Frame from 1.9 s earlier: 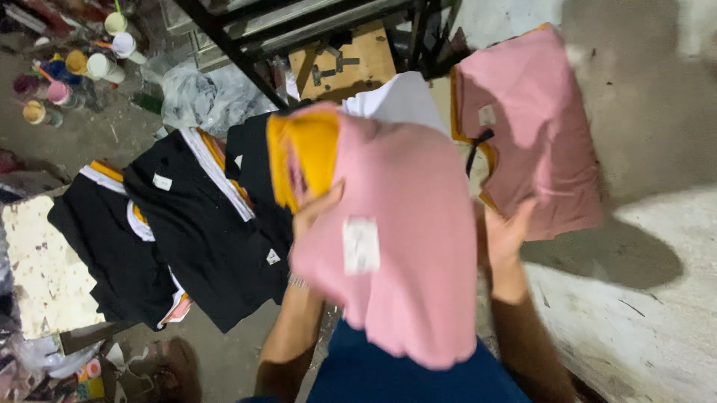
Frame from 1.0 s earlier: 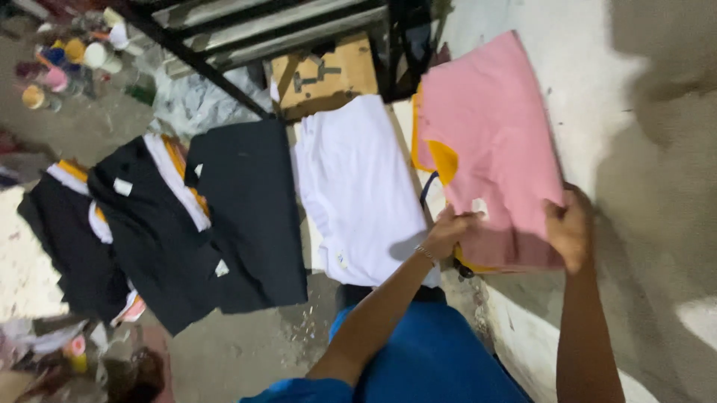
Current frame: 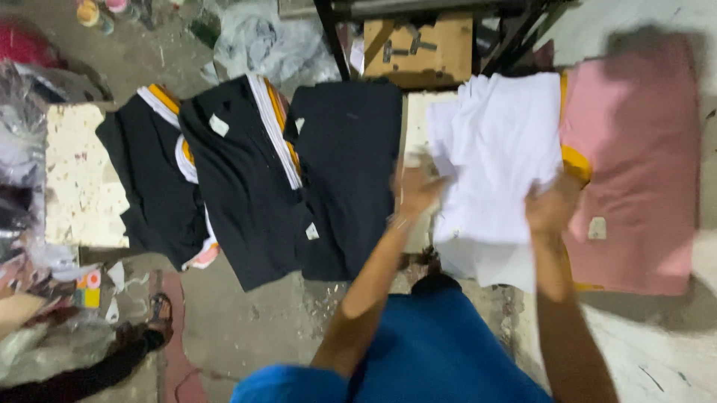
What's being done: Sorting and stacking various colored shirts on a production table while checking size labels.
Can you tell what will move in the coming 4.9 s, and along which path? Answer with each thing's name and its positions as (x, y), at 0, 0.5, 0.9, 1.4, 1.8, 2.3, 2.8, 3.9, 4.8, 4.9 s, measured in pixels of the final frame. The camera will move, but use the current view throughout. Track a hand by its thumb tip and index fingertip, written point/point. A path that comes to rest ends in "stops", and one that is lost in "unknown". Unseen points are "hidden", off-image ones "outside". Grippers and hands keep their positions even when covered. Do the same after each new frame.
white folded shirt stack: (495, 179) (392, 173) stops
black folded shirt stack: (347, 179) (352, 172) (394, 171) (399, 172) stops
long multicolored shirt stack: (244, 181) (244, 181) (244, 181) (244, 181) (253, 177) (252, 176) (232, 169) (240, 169) (233, 170) (233, 170)
multicolored shirt stack with neckline cutout: (155, 179) (155, 179) (155, 179) (155, 179) (155, 179) (140, 176) (123, 171) (111, 170) stops
left hand: (446, 173)/(419, 152) (343, 176)/(326, 171) (377, 190)/(359, 165) (397, 210)/(383, 189) (217, 228)/(190, 227) (179, 217)/(128, 205) (128, 220)/(85, 195) (212, 149)/(211, 144) (175, 132)/(184, 126) (174, 132)/(183, 126)
right hand: (529, 179)/(546, 173) (360, 192)/(380, 189) (427, 181)/(441, 188) (431, 194)/(443, 203) (393, 217)/(401, 200) (249, 203)/(292, 189) (245, 196)/(271, 182) (258, 190)/(265, 186) (181, 136)/(183, 129) (180, 135)/(183, 129)

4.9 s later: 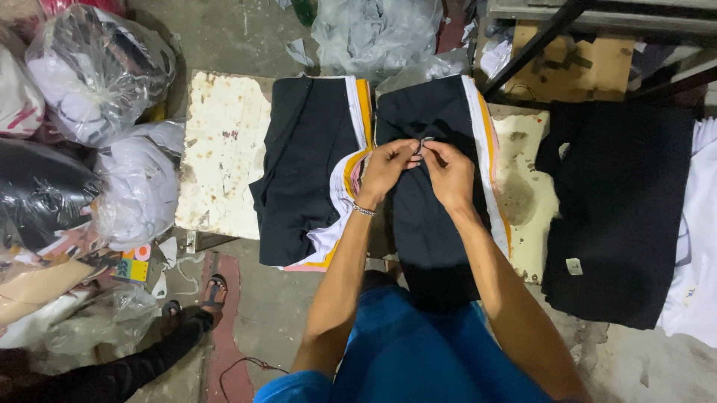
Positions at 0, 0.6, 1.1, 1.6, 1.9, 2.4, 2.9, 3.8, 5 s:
long multicolored shirt stack: (439, 190) (439, 190) (439, 190) (439, 190) (439, 190) (435, 195) (437, 197) (442, 198) (449, 202)
small white size label: (425, 143) hidden hidden (420, 153) (455, 162) (499, 174) (554, 113) hidden hidden
left hand: (416, 146)/(420, 140) (421, 154)/(427, 150) (416, 152)/(421, 152) (407, 151)/(413, 151) (416, 152)/(416, 156) (341, 110)/(339, 122) (373, 151)/(353, 146) (392, 230)/(388, 222) (389, 211)/(377, 205)
right hand: (424, 152)/(425, 144) (433, 152)/(429, 148) (428, 156)/(427, 153) (426, 155)/(422, 152) (420, 158)/(419, 155) (506, 183)/(499, 182) (566, 122)/(565, 120) (614, 16)/(639, 1) (399, 255)/(401, 236)

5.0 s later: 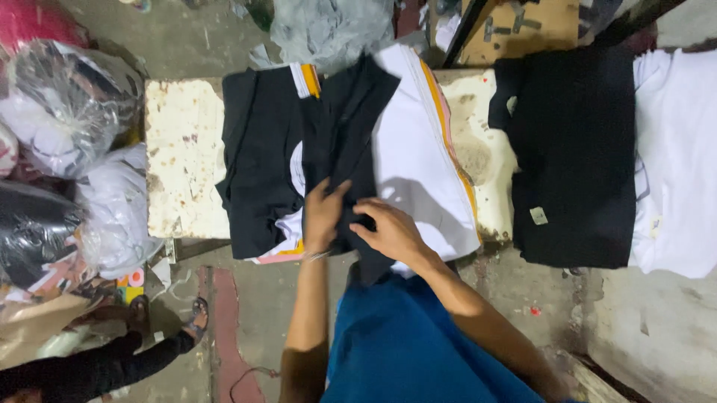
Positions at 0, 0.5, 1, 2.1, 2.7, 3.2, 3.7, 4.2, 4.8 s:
long multicolored shirt stack: (409, 168) (403, 161) (390, 159) (351, 173) (352, 174) (343, 168) stops
pink and yellow shirt panel bundle: (446, 134) (446, 113) (435, 121) (350, 167) (342, 173) (337, 173) (346, 165) (349, 159) (352, 157)
left hand: (347, 183)/(336, 180) (323, 207)/(300, 198) (442, 165)/(401, 156) (373, 212)/(361, 189) (297, 231)/(295, 238) (375, 224)/(363, 207) (457, 222)/(445, 194) (383, 100)/(378, 108) (466, 217)/(445, 224)
right hand: (359, 222)/(360, 204) (439, 182)/(455, 179) (425, 189)/(432, 183) (447, 212)/(465, 205) (340, 226)/(343, 221) (347, 152)/(348, 135) (434, 116)/(439, 125) (445, 221)/(453, 215) (438, 238)/(448, 232)

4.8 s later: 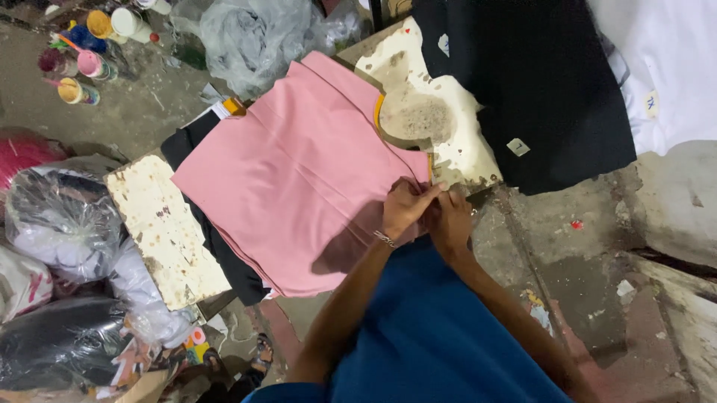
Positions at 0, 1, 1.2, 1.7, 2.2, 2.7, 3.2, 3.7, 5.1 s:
pink and yellow shirt panel bundle: (305, 174) (302, 175) (301, 174) (298, 178) (294, 176) (295, 179) (294, 178) (281, 181) (363, 155)
left hand: (440, 187)/(424, 200) (415, 185)/(416, 190) (422, 182)/(413, 184) (399, 180)/(396, 195) (401, 184)/(398, 194) (408, 189)/(405, 187) (408, 186)/(403, 187) (371, 200)/(363, 213) (177, 9)/outside
right hand: (430, 210)/(437, 201) (430, 196)/(432, 191) (416, 208)/(414, 203) (431, 195)/(436, 195) (416, 206)/(418, 200) (406, 204)/(417, 192) (420, 192)/(423, 190) (364, 239)/(377, 199) (544, 247)/(507, 138)

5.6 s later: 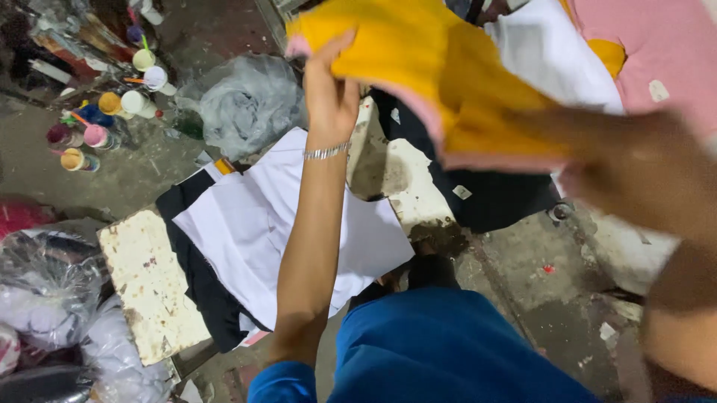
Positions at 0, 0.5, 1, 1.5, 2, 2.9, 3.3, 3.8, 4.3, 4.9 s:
pink and yellow shirt panel bundle: (443, 90) (440, 152) (459, 139) (461, 140) (467, 134) (458, 125) stops
small white size label: hidden hidden hidden hidden hidden hidden outside (515, 150) (523, 162) (525, 161)
left hand: (352, 55)/(346, 31) (341, 180)/(334, 184) (399, 89)/(365, 90) (439, 76)/(413, 57) (423, 89)/(421, 80) outside outside (523, 151)/(514, 140) (529, 164)/(515, 148) (527, 160)/(514, 154)
right hand: (567, 176)/(508, 122) (452, 257)/(439, 229) (527, 174)/(522, 161) (535, 152)/(538, 148) (511, 141)/(509, 127) (493, 139)/(515, 113) (518, 127)/(520, 110) (530, 128)/(523, 136) (533, 151)/(528, 157) (540, 142)/(535, 148)

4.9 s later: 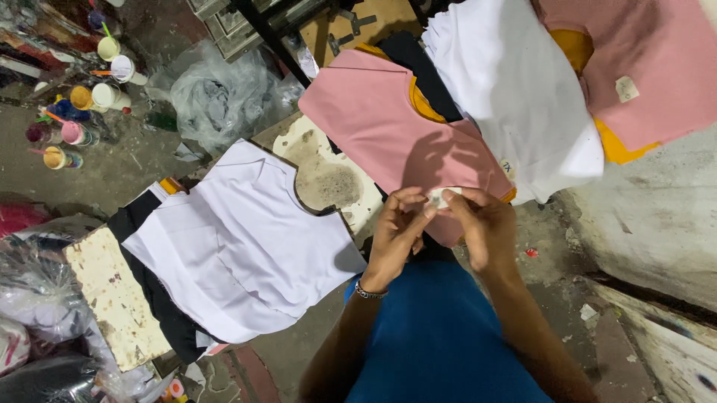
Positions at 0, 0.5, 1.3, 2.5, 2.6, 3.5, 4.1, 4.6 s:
long multicolored shirt stack: (241, 244) (241, 244) (241, 244) (241, 244) (241, 244) (231, 248) (222, 251) (222, 252)
small white size label: (443, 198) (437, 192) (451, 148) (446, 149) (442, 144) (439, 155) stops
left hand: (431, 208)/(423, 198) (429, 192)/(428, 195) (449, 141)/(443, 137) (445, 125)/(444, 116) (446, 119)/(439, 112) (246, 298)/(223, 295) (309, 249)/(304, 241) (274, 263)/(273, 257)
right hand: (444, 190)/(446, 190) (441, 182)/(442, 185) (458, 147)/(464, 144) (441, 164)/(453, 140) (428, 163)/(442, 137) (335, 237)/(346, 225) (317, 261)/(320, 258) (323, 236)/(327, 234)

